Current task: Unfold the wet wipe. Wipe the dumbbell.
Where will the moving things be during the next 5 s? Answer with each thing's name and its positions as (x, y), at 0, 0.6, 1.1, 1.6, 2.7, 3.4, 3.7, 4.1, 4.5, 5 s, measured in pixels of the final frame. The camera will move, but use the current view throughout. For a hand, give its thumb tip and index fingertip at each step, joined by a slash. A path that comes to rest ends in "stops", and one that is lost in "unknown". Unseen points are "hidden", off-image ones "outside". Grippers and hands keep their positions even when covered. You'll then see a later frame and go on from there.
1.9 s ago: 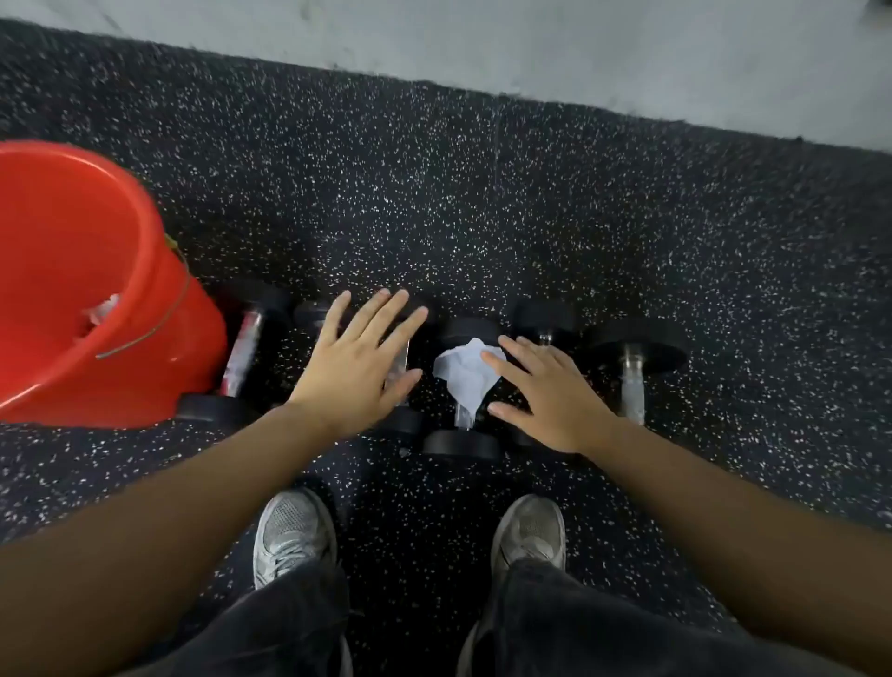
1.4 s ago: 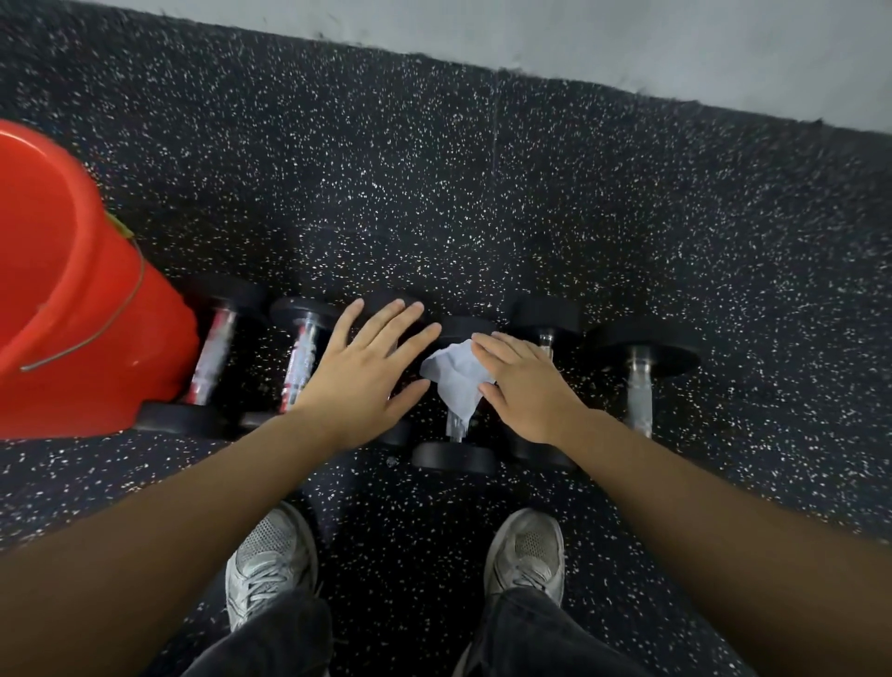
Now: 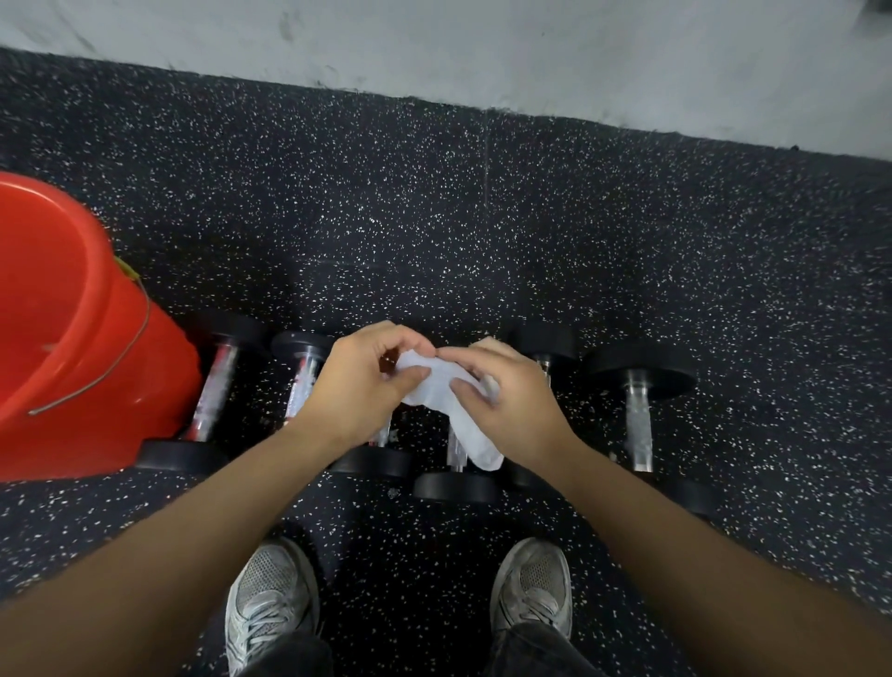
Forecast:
white wet wipe: (446, 395) (434, 353) (330, 323) (244, 378) (221, 385) (217, 400) (212, 393) (200, 418) (196, 411) (205, 400)
left hand: (421, 370)/(435, 360) (427, 361)/(433, 353) (309, 335)/(323, 323) (218, 367)/(222, 356) (199, 445)/(145, 401) (202, 446)/(128, 394) (196, 444)/(113, 397) (193, 448)/(114, 405) stops
right hand: (458, 381)/(442, 353) (441, 334)/(424, 317) (336, 334)/(304, 298) (243, 372)/(220, 350) (239, 380)/(203, 362) (223, 399)/(188, 386) (213, 385)/(193, 370) (198, 432)/(174, 416) (200, 418)/(178, 407) (208, 396)/(186, 387)

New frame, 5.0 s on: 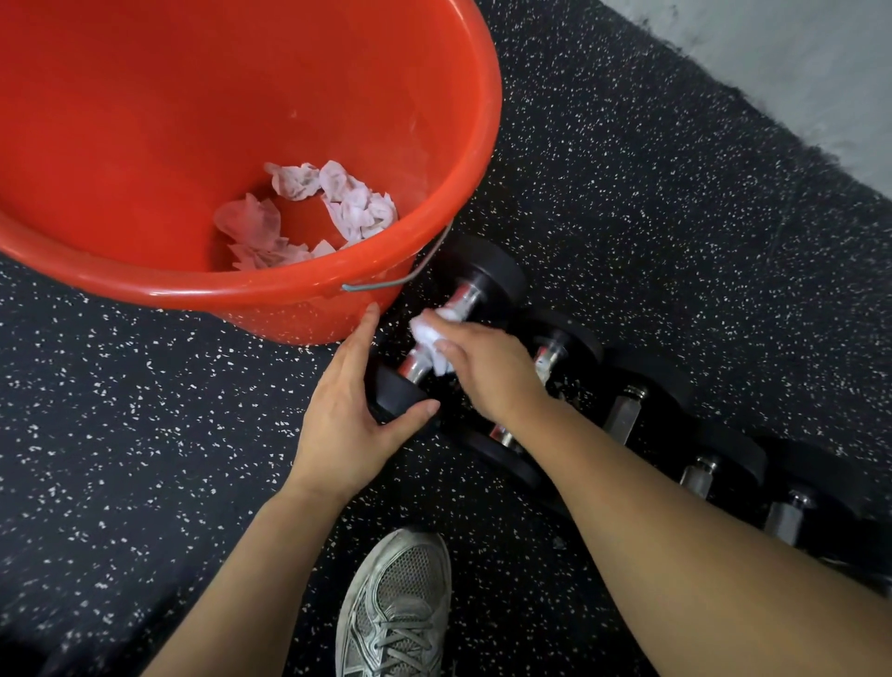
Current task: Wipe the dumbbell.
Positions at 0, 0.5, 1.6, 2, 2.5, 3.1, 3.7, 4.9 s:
white wet wipe: (432, 339) (444, 326) (538, 373) (496, 430) (487, 407) (485, 403) (484, 413) (665, 432)
left hand: (433, 406)/(371, 308) (433, 406)/(371, 308) (533, 459)/(478, 353) (526, 452)/(466, 348) (488, 426)/(429, 333) (508, 436)/(452, 344) (506, 434)/(449, 347) (632, 523)/(598, 420)
right hand: (444, 341)/(422, 316) (460, 320)/(441, 292) (549, 378)/(532, 346) (514, 429)/(479, 404) (496, 428)/(463, 406) (504, 430)/(462, 400) (499, 413)/(470, 386) (672, 435)/(658, 401)

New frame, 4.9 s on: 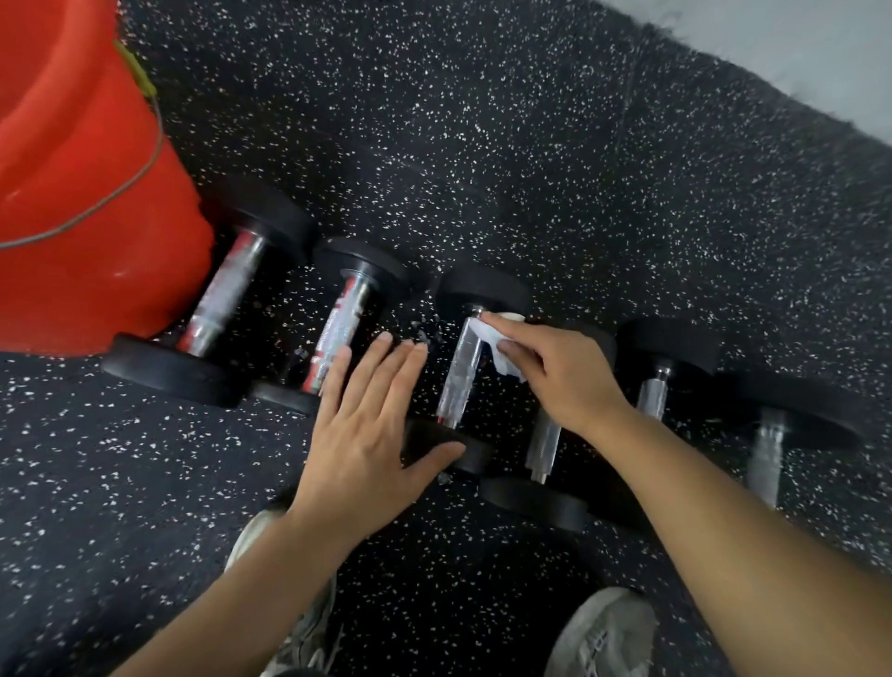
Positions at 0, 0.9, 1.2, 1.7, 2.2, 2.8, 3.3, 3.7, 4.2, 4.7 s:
white wet wipe: (499, 341) (457, 337) (429, 357) (460, 336) (468, 346) (448, 327) (455, 323) (442, 385) (567, 376) (539, 416)
left hand: (462, 438)/(414, 345) (411, 424)/(354, 338) (399, 422)/(344, 340) (454, 438)/(391, 339) (460, 445)/(396, 348) (393, 422)/(321, 333) (424, 433)/(352, 334) (442, 439)/(377, 338) (564, 504)/(508, 381) (556, 516)/(504, 387)
right hand: (504, 341)/(488, 311) (465, 339)/(447, 307) (439, 374)/(417, 352) (464, 347)/(442, 327) (471, 352)/(451, 329) (453, 341)/(435, 316) (462, 332)/(446, 305) (454, 402)/(429, 380) (578, 389)/(560, 361) (550, 439)/(521, 414)

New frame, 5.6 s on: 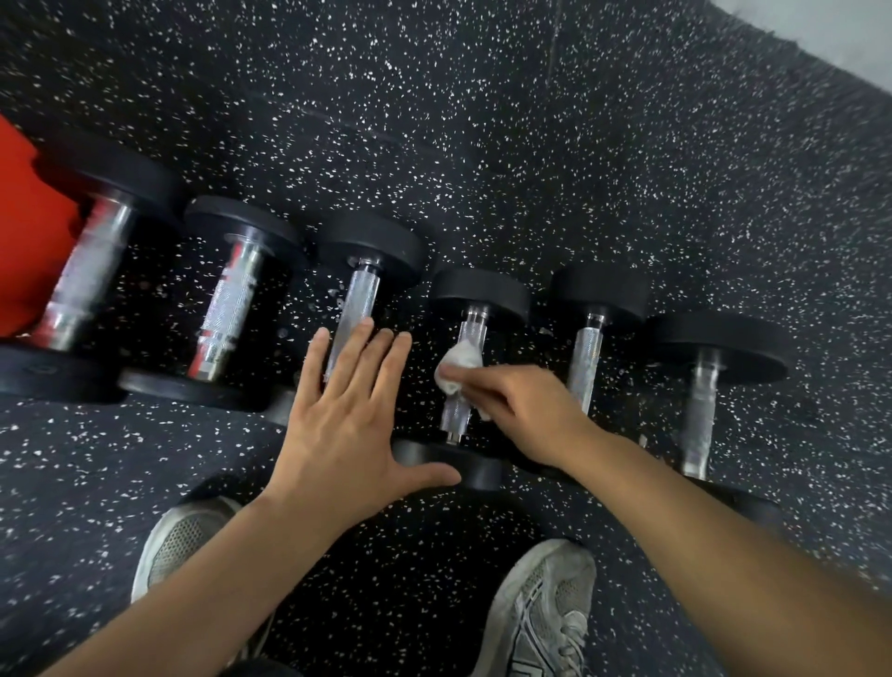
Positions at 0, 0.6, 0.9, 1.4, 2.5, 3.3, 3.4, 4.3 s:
white wet wipe: (459, 366) (447, 370) (466, 336) (467, 375) (622, 392) (622, 366) (622, 360) (581, 382)
left hand: (465, 471)/(395, 343) (438, 466)/(368, 331) (465, 478)/(399, 345) (466, 468)/(403, 353) (508, 480)/(462, 353) (614, 479)/(590, 370) (609, 478)/(582, 370) (611, 459)/(566, 368)
right hand: (463, 388)/(440, 363) (450, 391)/(427, 368) (470, 348)/(450, 326) (470, 387)/(449, 368) (634, 387)/(613, 361) (635, 365)/(622, 339) (634, 361)/(622, 332) (594, 399)/(569, 377)

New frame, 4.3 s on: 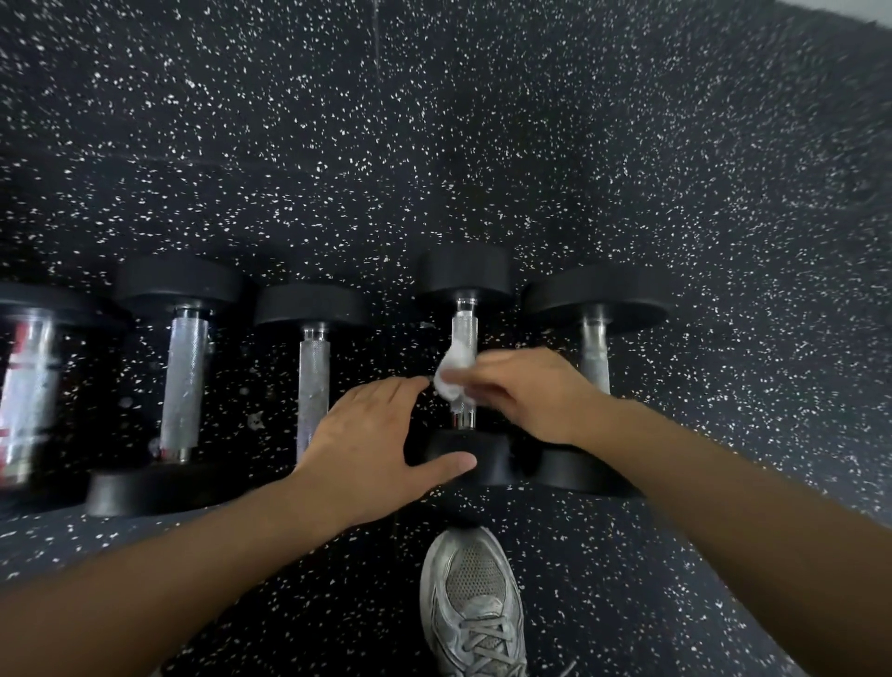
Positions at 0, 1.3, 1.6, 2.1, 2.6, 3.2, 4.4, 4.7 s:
white wet wipe: (454, 373) (443, 322) (429, 387) (430, 357) (433, 369) (558, 341) (616, 382) (642, 352)
large black dumbbell with chrome handle: (595, 368) (595, 368) (595, 368) (595, 368) (595, 368) (595, 368) (617, 382) (643, 386)
left hand: (474, 454)/(430, 364) (438, 447)/(393, 339) (426, 451)/(380, 340) (427, 451)/(376, 338) (425, 449)/(376, 340) (503, 448)/(466, 336) (657, 482)/(595, 367) (668, 476)/(607, 371)
right hand: (470, 388)/(443, 370) (460, 325)/(435, 296) (456, 399)/(407, 385) (460, 372)/(412, 345) (464, 379)/(412, 355) (581, 354)/(546, 322) (635, 395)/(600, 375) (660, 355)/(630, 335)

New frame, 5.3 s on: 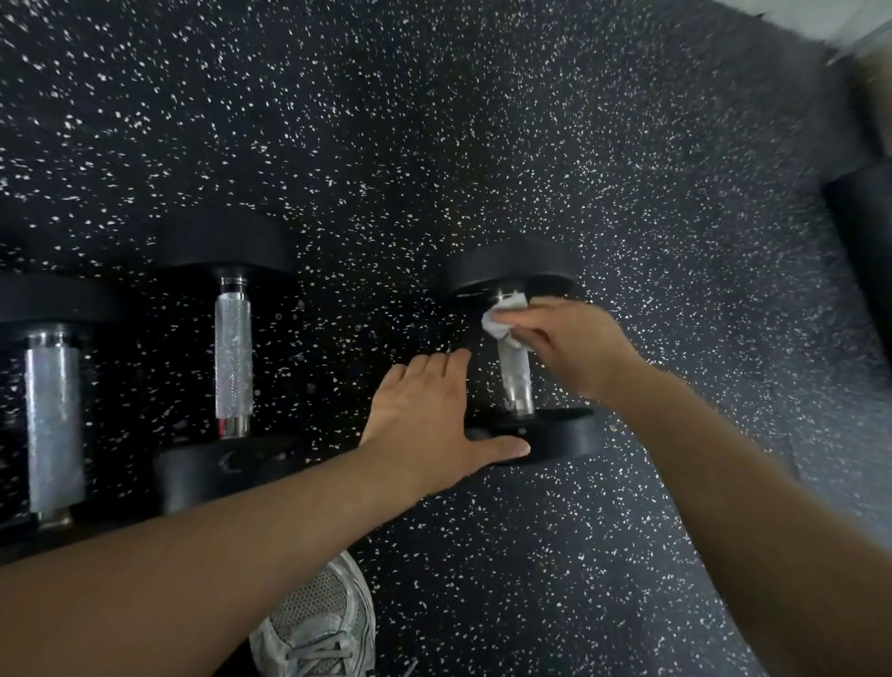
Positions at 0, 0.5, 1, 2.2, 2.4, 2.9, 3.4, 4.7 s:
white wet wipe: (503, 318) (507, 316) (518, 320) (467, 318) (461, 352) (452, 347) (458, 310) (390, 406)
large black dumbbell with chrome handle: (514, 355) (513, 353) (510, 356) (470, 358) (465, 358) (457, 358) (432, 359) (389, 360)
left hand: (528, 442)/(465, 341) (513, 444)/(451, 339) (500, 444)/(443, 338) (461, 446)/(416, 333) (449, 447)/(408, 335) (429, 452)/(388, 335) (450, 451)/(404, 325) (336, 468)/(323, 318)
right hand: (514, 323)/(487, 313) (515, 327)/(490, 318) (537, 339)/(510, 320) (489, 333)/(457, 314) (486, 362)/(452, 345) (480, 363)/(447, 344) (478, 322)/(450, 297) (416, 416)/(383, 413)

